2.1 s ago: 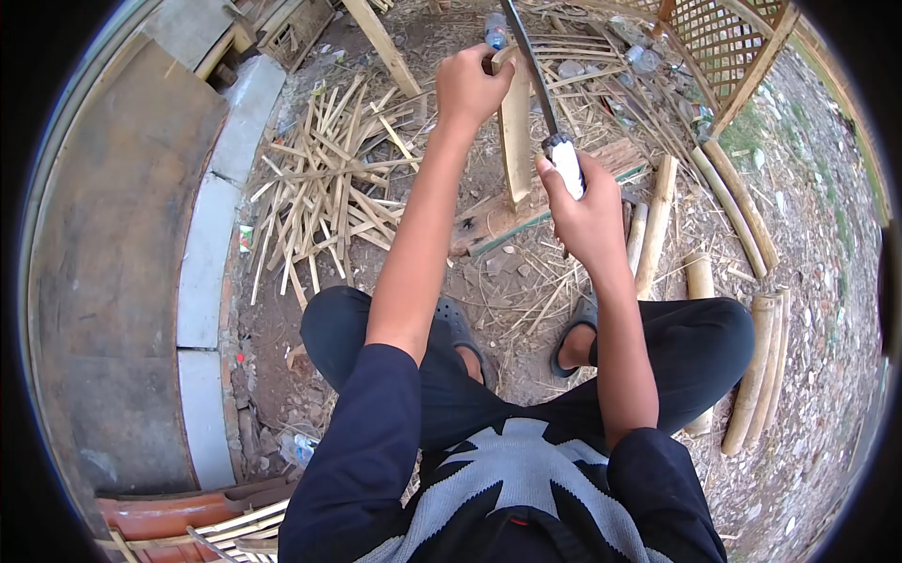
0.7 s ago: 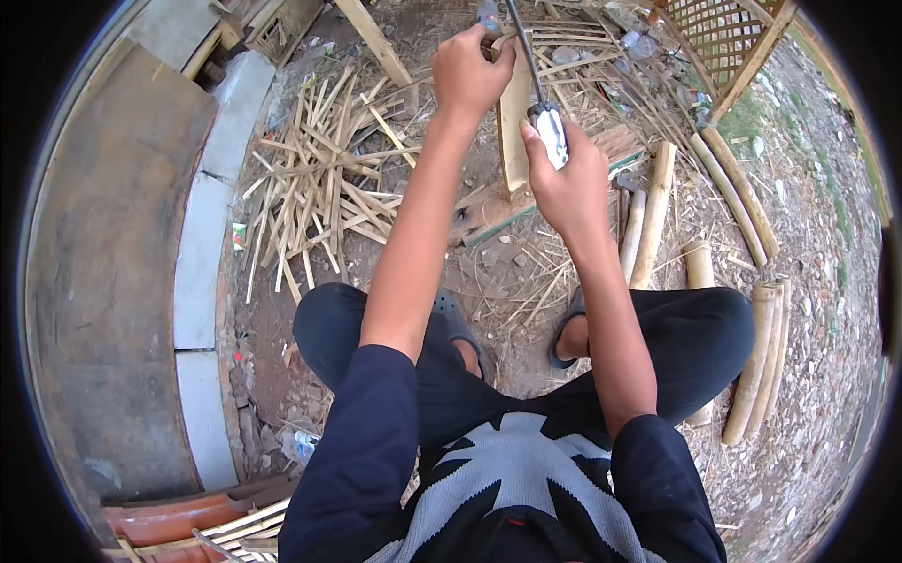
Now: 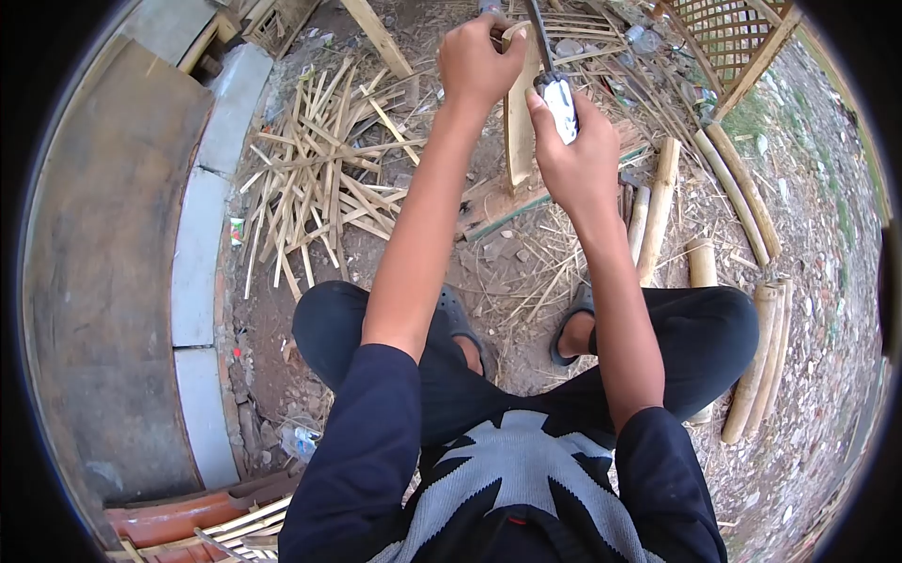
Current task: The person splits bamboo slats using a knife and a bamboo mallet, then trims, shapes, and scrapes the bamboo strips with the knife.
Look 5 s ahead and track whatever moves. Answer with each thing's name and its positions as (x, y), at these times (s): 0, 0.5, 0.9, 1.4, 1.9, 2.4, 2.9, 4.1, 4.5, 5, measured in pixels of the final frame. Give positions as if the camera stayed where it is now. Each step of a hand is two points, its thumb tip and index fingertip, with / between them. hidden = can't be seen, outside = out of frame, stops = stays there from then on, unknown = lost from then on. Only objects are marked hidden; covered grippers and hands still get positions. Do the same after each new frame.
knife with white handle: (547, 65) (550, 63) (564, 53) (557, 66) (553, 60) (558, 60) (558, 59) (553, 54) (555, 61) (558, 67)
right hand: (535, 102)/(549, 113) (540, 103)/(554, 118) (548, 89)/(560, 101) (545, 103)/(557, 116) (542, 96)/(553, 112) (544, 91)/(554, 112) (543, 88)/(558, 112) (537, 82)/(548, 99) (539, 85)/(549, 104) (541, 97)/(553, 107)

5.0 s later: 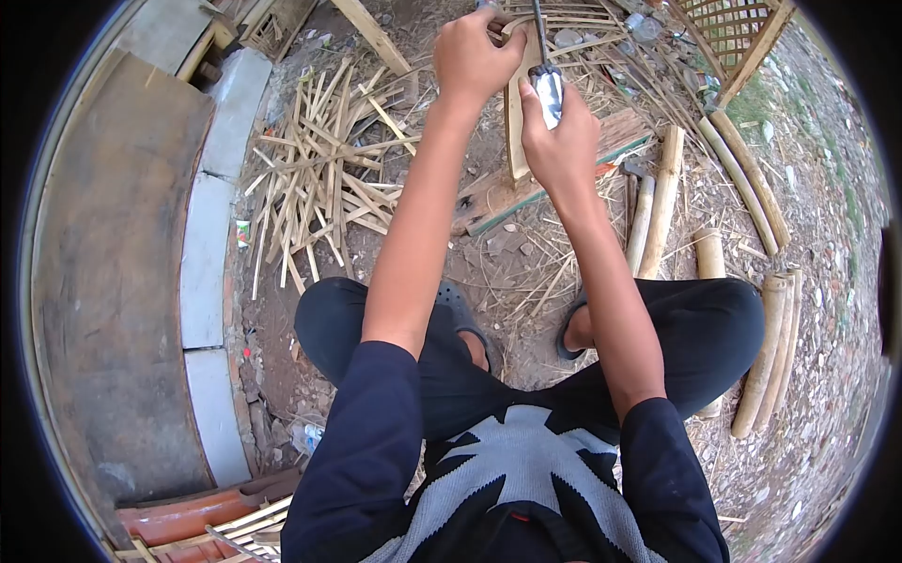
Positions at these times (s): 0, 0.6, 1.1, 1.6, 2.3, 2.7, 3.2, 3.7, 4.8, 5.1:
knife with white handle: (543, 56) (537, 46) (539, 46) (536, 43) (541, 39) (535, 34) (530, 36) (562, 48) (505, 26) (512, 26)
wide bamboo slat: (517, 108) (515, 107) (513, 108) (513, 106) (517, 108) (520, 110) (506, 73) (574, 87) (485, 51) (492, 54)
pale bamboo mallet stick: (640, 222) (640, 222) (640, 222) (640, 222) (640, 222) (640, 222) (640, 222) (640, 222) (645, 207) (721, 44)
left hand: (525, 29)/(508, 23) (524, 30)/(507, 23) (518, 31)/(505, 22) (520, 31)/(505, 23) (521, 39)/(507, 24) (505, 37)/(484, 43) (535, 48)/(574, 73) (546, 66)/(574, 101) (506, 46)/(534, 69) (514, 48)/(542, 77)
right hand: (526, 88)/(541, 98) (518, 71)/(532, 90) (523, 71)/(536, 90) (520, 70)/(533, 90) (525, 69)/(541, 85) (543, 52)/(531, 86) (543, 54)/(536, 81) (602, 64)/(623, 92) (633, 228)/(635, 235) (712, 98)/(724, 94)

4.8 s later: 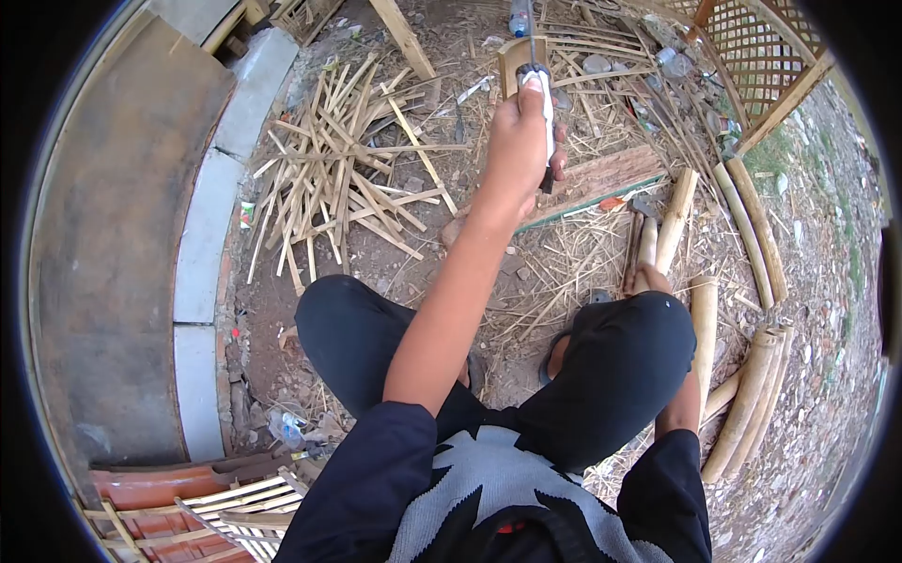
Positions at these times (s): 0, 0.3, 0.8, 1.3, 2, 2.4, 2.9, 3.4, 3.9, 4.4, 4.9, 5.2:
knife with white handle: (533, 61) (540, 62) (538, 69) (535, 69) (535, 77) (538, 83) (518, 83) (535, 105) (529, 115) (517, 114) (520, 119) (532, 126)
wide bamboo slat: (509, 84) (515, 89) (509, 96) (507, 98) (510, 111) (512, 110) (504, 103) (523, 114) (520, 116) (516, 107) (518, 105) (529, 114)
pale bamboo mallet stick: (647, 251) (752, 108) outside outside outside outside outside outside outside (612, 10) (584, 50) (636, 26)
left hand: (531, 83)/(556, 110) (539, 86)/(562, 121) (538, 97)/(559, 126) (534, 102)/(551, 127) (531, 111)/(547, 144) (536, 119)/(551, 148) (513, 115)/(531, 147) (531, 138)/(541, 169) (527, 144)/(532, 177) (513, 130)/(518, 163) (514, 141)/(521, 169) (529, 148)/(535, 178)
right hand: (632, 269)/(632, 275) (732, 160)/(745, 155) (684, 17)/(699, 11) unknown

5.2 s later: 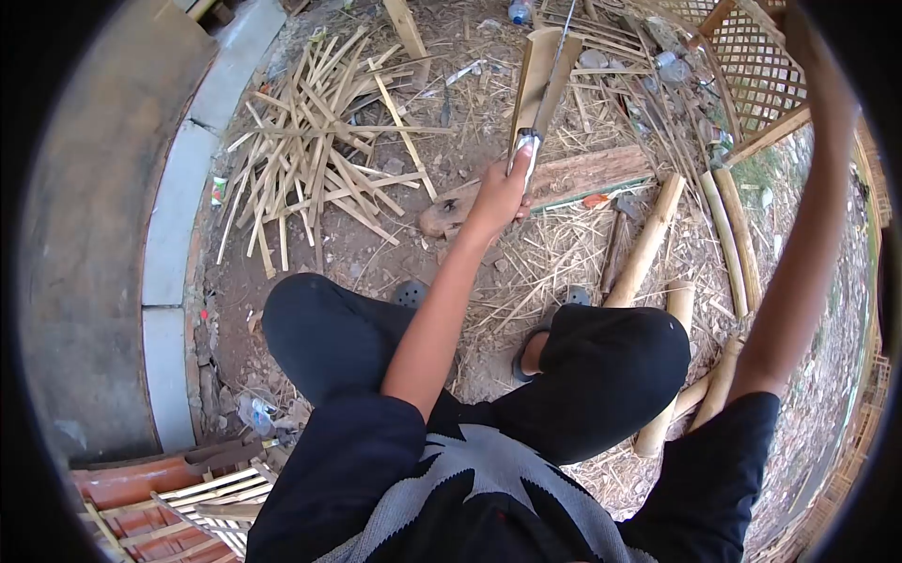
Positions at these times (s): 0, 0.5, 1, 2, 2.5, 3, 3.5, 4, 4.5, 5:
knife with white handle: (534, 122) (532, 134) (520, 140) (509, 170) (514, 177) (509, 178) (511, 166) (524, 184) (517, 183) (517, 180)
wide bamboo slat: (533, 110) (536, 117) (524, 109) (510, 104) (520, 102) (493, 103) (490, 94) (549, 111) (530, 113) (534, 107)
pale bamboo mallet stick: (673, 38) (804, 45) (776, 41) (587, 114) (622, 101) (638, 104) (636, 169) (604, 214) (614, 212) (806, 153)
left hand: (529, 146)/(531, 176) (525, 158)/(522, 192) (514, 159)/(517, 187) (502, 174)/(503, 199) (508, 188)/(505, 216) (502, 192)/(499, 221) (498, 179)/(494, 211) (519, 198)/(506, 219) (490, 221)/(479, 205) (483, 209)/(473, 202)

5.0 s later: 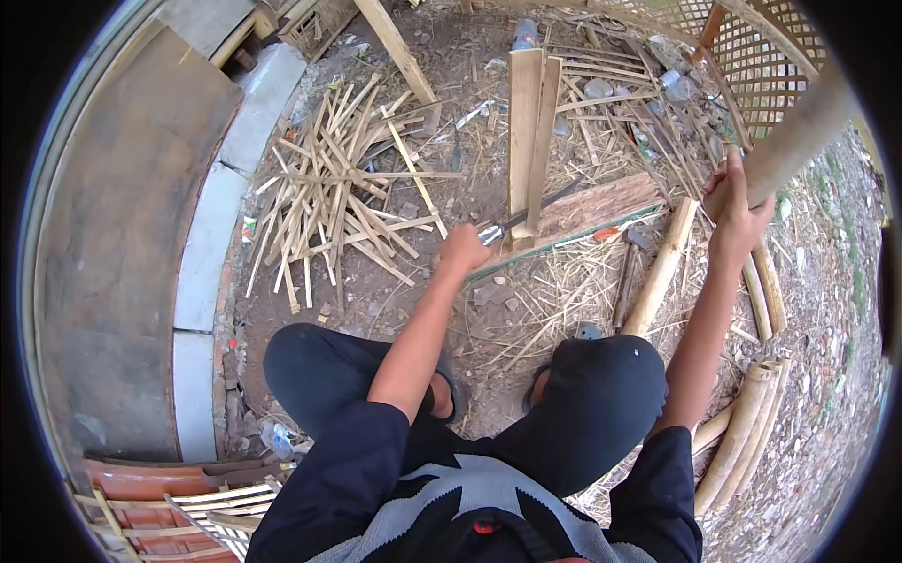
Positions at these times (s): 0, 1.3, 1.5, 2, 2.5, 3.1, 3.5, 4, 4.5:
knife with white handle: (516, 220) (514, 237) (511, 248) (511, 255) (515, 266) (515, 281) stops
wide bamboo slat: (527, 146) (513, 151) (478, 153) (476, 150) (494, 190) (508, 204) stops
pale bamboo mallet stick: (789, 144) (680, 155) (572, 218) (560, 234) (577, 224) (609, 244) (580, 240) (580, 247) (570, 247)
left hand: (484, 250)/(475, 244) (496, 280)/(484, 273) (497, 276)/(481, 269) (500, 282)/(486, 278) (499, 302)/(489, 299) (504, 319)/(491, 317) (508, 313)/(493, 315) (518, 291)/(504, 304) (517, 292)/(514, 313)
right hand: (731, 154)/(734, 154) (619, 198)/(622, 203) (577, 267)/(591, 265) (574, 286)/(587, 279) (576, 277)/(593, 270) (596, 294)/(609, 297) (573, 291)/(585, 294) (572, 297)/(584, 300) (567, 296)/(582, 300)

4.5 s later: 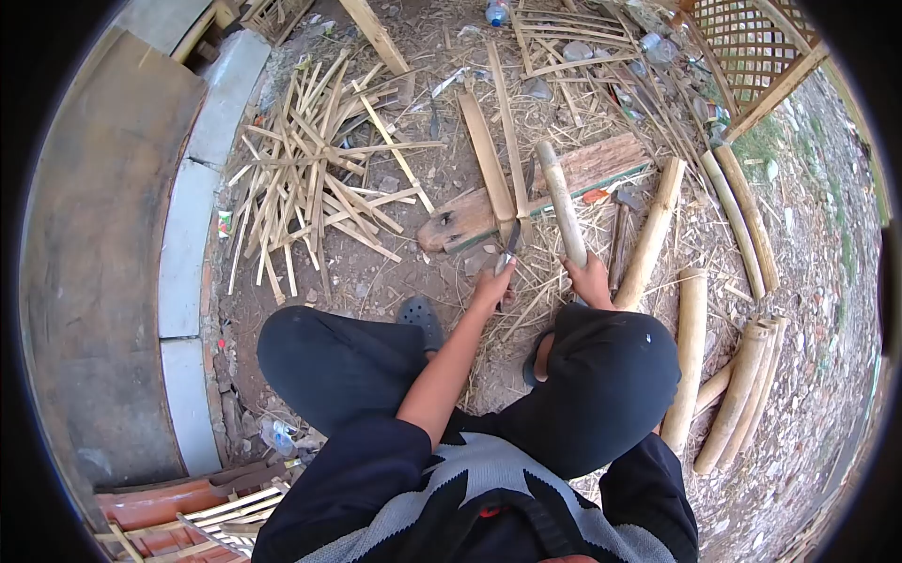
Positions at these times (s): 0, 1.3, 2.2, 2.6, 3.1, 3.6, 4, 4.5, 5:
knife with white handle: (512, 242) (515, 243) (515, 243) (502, 240) (516, 246) (531, 256) (551, 258) (555, 256) (540, 239)
pale bamboo mallet stick: (562, 210) (543, 217) (545, 217) (546, 217) (555, 215) (554, 224) (566, 226) (595, 221) (595, 221)
left hand: (511, 259)/(509, 282) (506, 261)/(513, 285) (506, 259)/(515, 283) (493, 258)/(488, 285) (517, 270)/(506, 284) (532, 277)/(535, 287) (548, 281)/(542, 291) (543, 236)/(540, 249) (529, 234)/(519, 240)
right hand: (563, 260)/(578, 264) (546, 268)/(563, 267) (549, 267)/(566, 265) (553, 266)/(567, 267) (555, 262)/(569, 268) (556, 265)/(575, 263) (548, 264)/(554, 283) (552, 283)/(558, 281) (545, 278)/(555, 280)

